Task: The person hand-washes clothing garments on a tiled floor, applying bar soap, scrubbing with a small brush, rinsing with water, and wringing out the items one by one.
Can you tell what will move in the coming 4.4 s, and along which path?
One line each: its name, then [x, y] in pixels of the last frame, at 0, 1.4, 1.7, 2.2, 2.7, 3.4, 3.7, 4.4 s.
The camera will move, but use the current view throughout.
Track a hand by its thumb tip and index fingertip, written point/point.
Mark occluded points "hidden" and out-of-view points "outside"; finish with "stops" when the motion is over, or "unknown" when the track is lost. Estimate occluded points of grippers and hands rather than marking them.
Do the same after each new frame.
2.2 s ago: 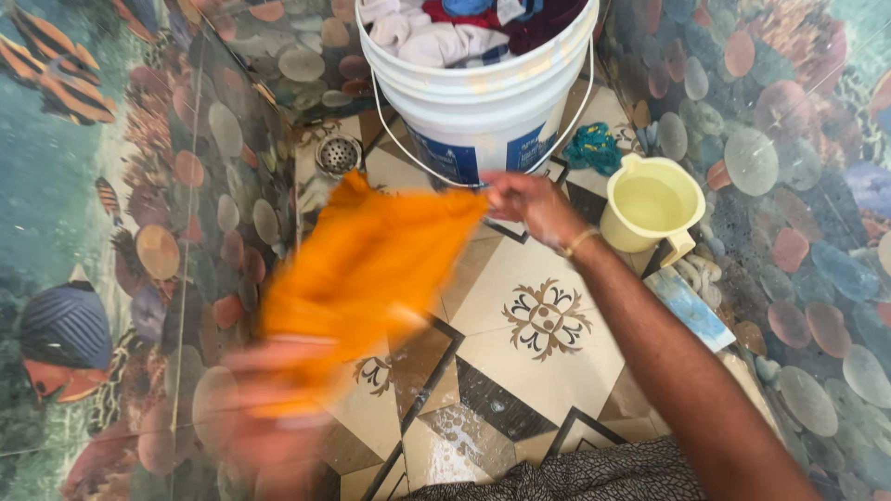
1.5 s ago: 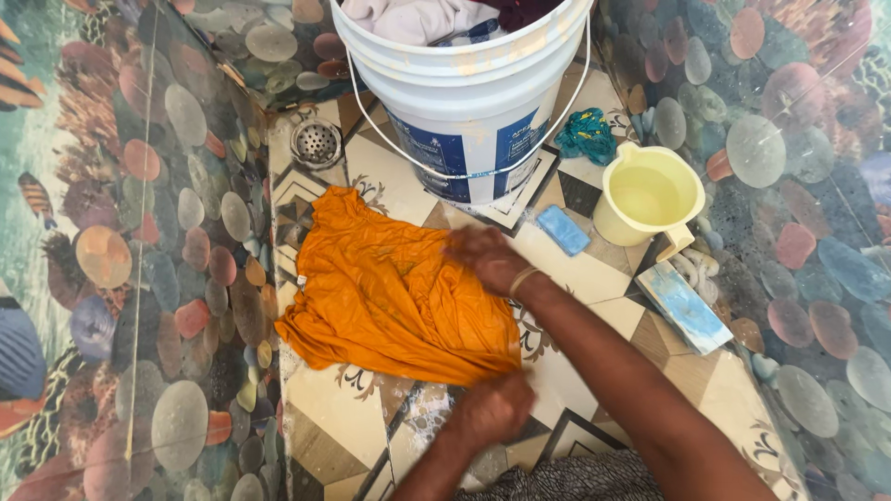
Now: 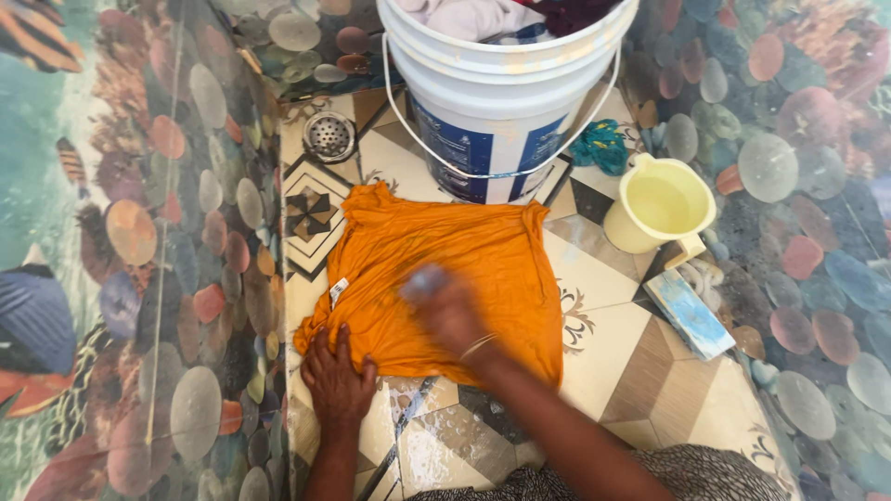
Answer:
orange t-shirt: [432, 285] [426, 290] [438, 282] [431, 267] [431, 267] [458, 271] [441, 288] [448, 289]
small blue soap bar: [423, 284] [480, 311] [509, 266] [512, 257] [519, 265] [517, 256] [528, 270] [509, 269]
white plastic bucket of clothes: [498, 86] [498, 86] [498, 86] [503, 59] [498, 45] [500, 63] stops
left hand: [367, 358]/[341, 326] [363, 337]/[325, 317] [407, 367]/[375, 362] [548, 172]/[436, 141] [560, 119]/[436, 118] [477, 323]/[430, 271] [455, 356]/[400, 303] [426, 338]/[395, 304]
right hand: [413, 291]/[417, 296] [468, 330]/[470, 305] [500, 280]/[505, 248] [506, 278]/[507, 245] [504, 285]/[505, 261] [507, 272]/[508, 245] [532, 287]/[526, 252] [507, 272]/[511, 259]

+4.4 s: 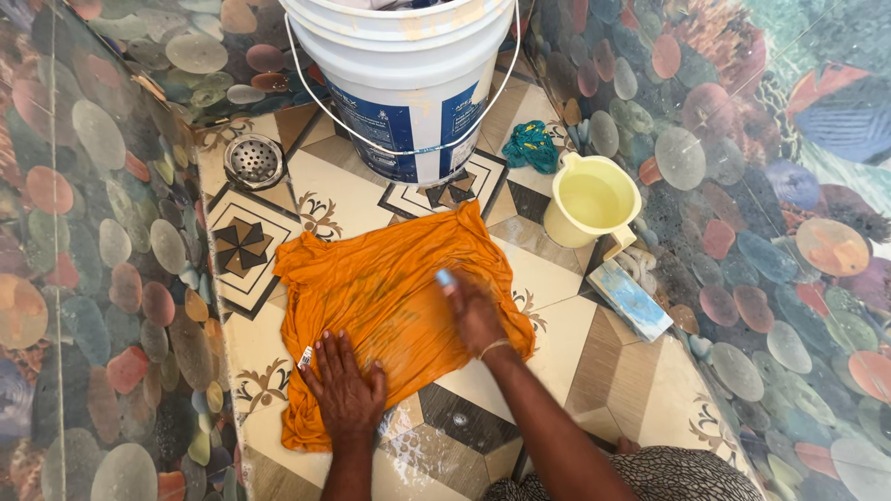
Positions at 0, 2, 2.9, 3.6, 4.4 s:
orange t-shirt: [390, 309] [396, 315] [400, 301] [403, 288] [383, 312]
small blue soap bar: [447, 281] [402, 262] [468, 196] [318, 322] [310, 204]
left hand: [375, 361]/[337, 332] [372, 359]/[323, 338] [374, 355]/[321, 339] [368, 360]/[303, 349] [370, 354]/[299, 356]
right hand: [445, 284]/[450, 269] [392, 274]/[398, 269] [453, 206]/[455, 200] [323, 339]/[310, 332] [313, 222]/[293, 210]

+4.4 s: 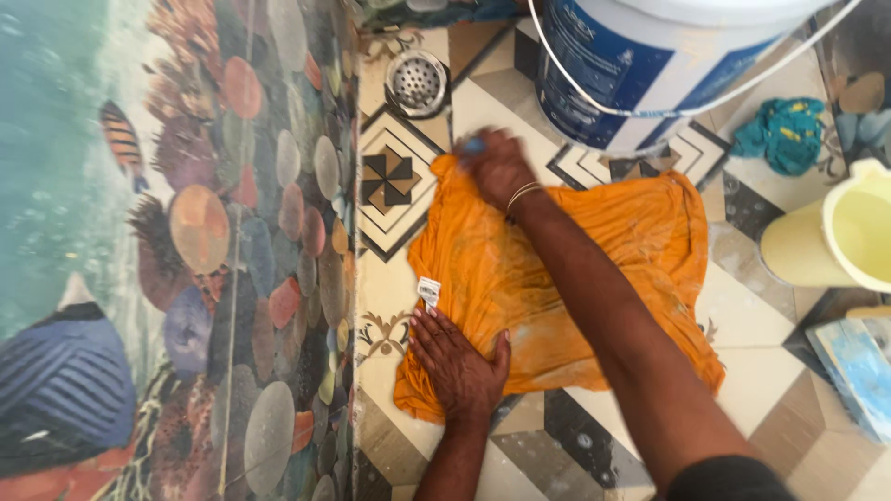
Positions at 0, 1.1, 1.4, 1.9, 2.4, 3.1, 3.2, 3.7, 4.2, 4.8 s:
orange t-shirt: [536, 292] [558, 280] [534, 278] [556, 292] [556, 291] [561, 283] [562, 285] [569, 293] [565, 293] [597, 186]
small blue soap bar: [473, 146] [429, 220] [546, 173] [516, 251] [482, 214] [462, 298] [487, 250] [691, 203] [666, 214] outside
left hand: [503, 330]/[429, 310] [502, 332]/[433, 309] [495, 331]/[425, 309] [485, 334]/[419, 315] [442, 368]/[386, 343] [445, 367]/[380, 344] [445, 368]/[381, 345] [458, 347]/[406, 318] [540, 211]/[500, 169] [374, 165]/[351, 148]
right hand: [472, 167]/[453, 149] [428, 237]/[426, 228] [535, 190]/[528, 163] [517, 270]/[504, 252] [468, 222]/[462, 225] [472, 306]/[465, 292] [486, 271]/[480, 259] [690, 191]/[691, 174] [663, 221]/[676, 210] outside

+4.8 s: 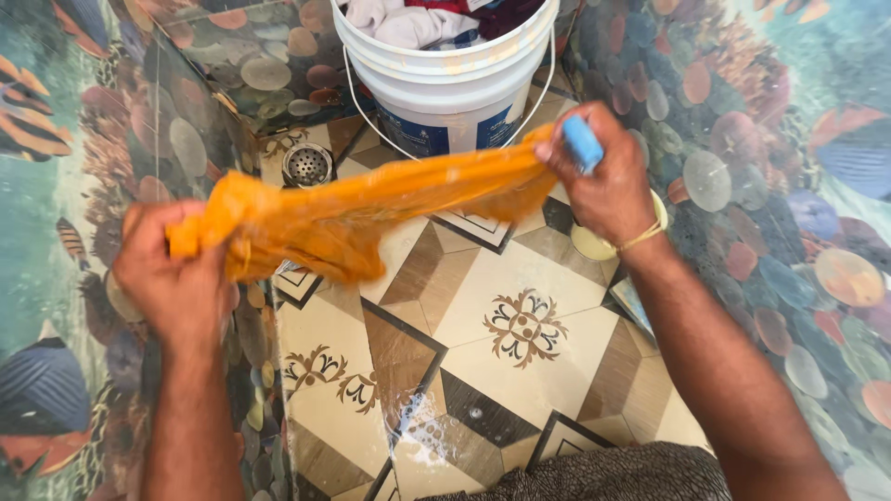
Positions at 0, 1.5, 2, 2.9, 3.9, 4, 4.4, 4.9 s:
orange t-shirt: [355, 216] [445, 284] [435, 284] [426, 289] [438, 281] stops
small blue soap bar: [582, 143] [394, 337] [391, 352] [516, 253] [382, 339] [376, 308] [376, 288] [347, 242]
left hand: [226, 228]/[205, 221] [379, 358]/[354, 334] [376, 364]/[349, 341] [367, 361]/[342, 338] [383, 368]/[376, 356] [383, 369]/[378, 361] [383, 367]/[374, 360] [385, 354]/[376, 358]
right hand: [538, 152]/[561, 145] [388, 356]/[387, 322] [397, 355]/[396, 332] [505, 262]/[512, 248] [386, 352]/[378, 341] [380, 314]/[375, 305] [375, 300]/[369, 267] [351, 251]/[342, 247]

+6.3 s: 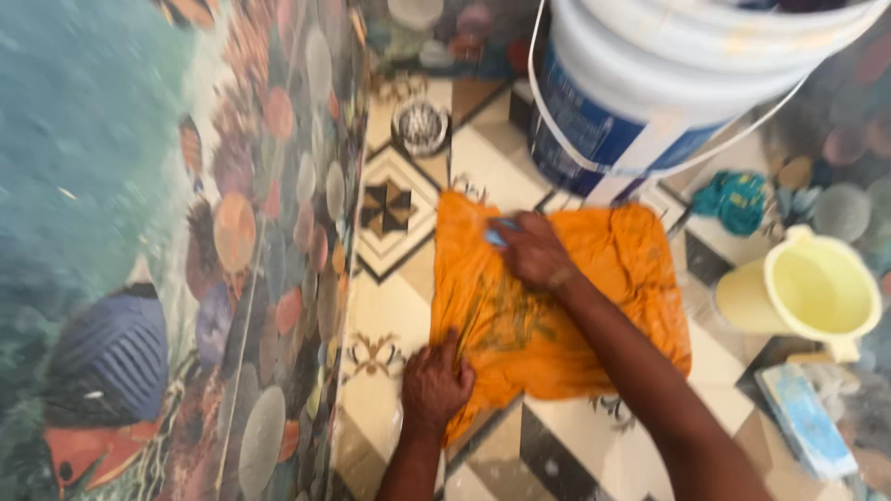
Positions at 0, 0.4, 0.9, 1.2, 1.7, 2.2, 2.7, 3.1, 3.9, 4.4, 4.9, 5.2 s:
orange t-shirt: [550, 306] [565, 316] [550, 306] [540, 305] [541, 308] [532, 307] [530, 308] [533, 306] [527, 304] [533, 310] [529, 307] [536, 322]
small blue soap bar: [498, 232] [515, 274] [546, 270] [686, 232] [689, 239] [687, 260] [690, 280] [628, 310] [679, 334] [745, 387] stops
left hand: [465, 364]/[451, 332] [503, 301]/[492, 267] [507, 292]/[461, 256] [501, 293]/[456, 256] [491, 288]/[455, 255] [486, 283]/[450, 252] [493, 289]/[473, 256] [490, 287]/[468, 253] [474, 277]/[464, 251] [647, 299]/[609, 273] [595, 358]/[563, 331] [640, 393]/[607, 341]
right hand: [504, 249]/[493, 225] [510, 290]/[508, 263] [536, 281]/[538, 262] [654, 234]/[663, 221] [657, 251]/[672, 236] [657, 270]/[665, 257] [668, 292]/[680, 273] [600, 325]/[609, 307] [666, 346]/[684, 322] [636, 340]/[668, 324] [628, 332]/[644, 345] [630, 331]/[636, 344]

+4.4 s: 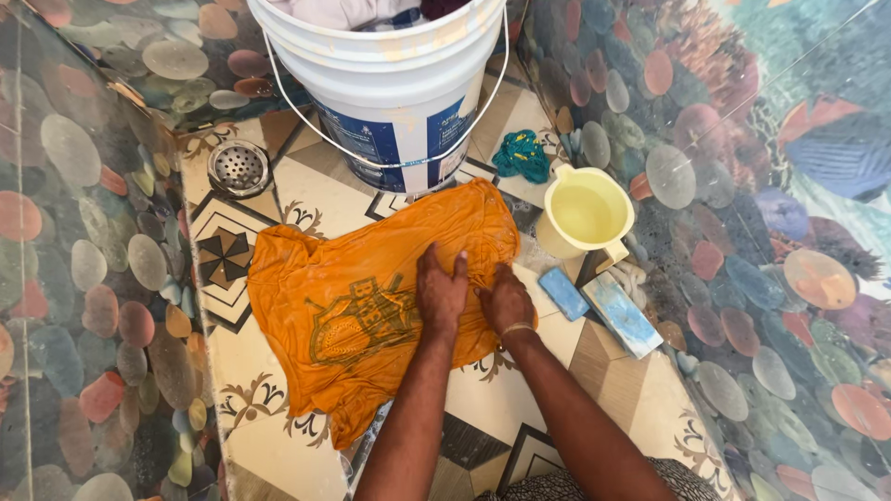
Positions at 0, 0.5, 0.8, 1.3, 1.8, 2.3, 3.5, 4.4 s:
orange t-shirt: [379, 299] [374, 298] [364, 311] [359, 305] [329, 325] [332, 339] [341, 294] [354, 244]
left hand: [465, 254]/[433, 242] [437, 320]/[413, 307] [462, 338]/[433, 304] [392, 343]/[389, 324] [356, 427]/[353, 418] [247, 462]/[233, 450] [340, 323]/[347, 335] [371, 303]/[334, 271]
right hand: [476, 290]/[499, 266] [462, 287]/[484, 292] [445, 289]/[458, 296] [399, 324]/[398, 321] [311, 281]/[308, 270] [306, 269]/[304, 251] [372, 286]/[367, 293] [334, 260]/[334, 246]

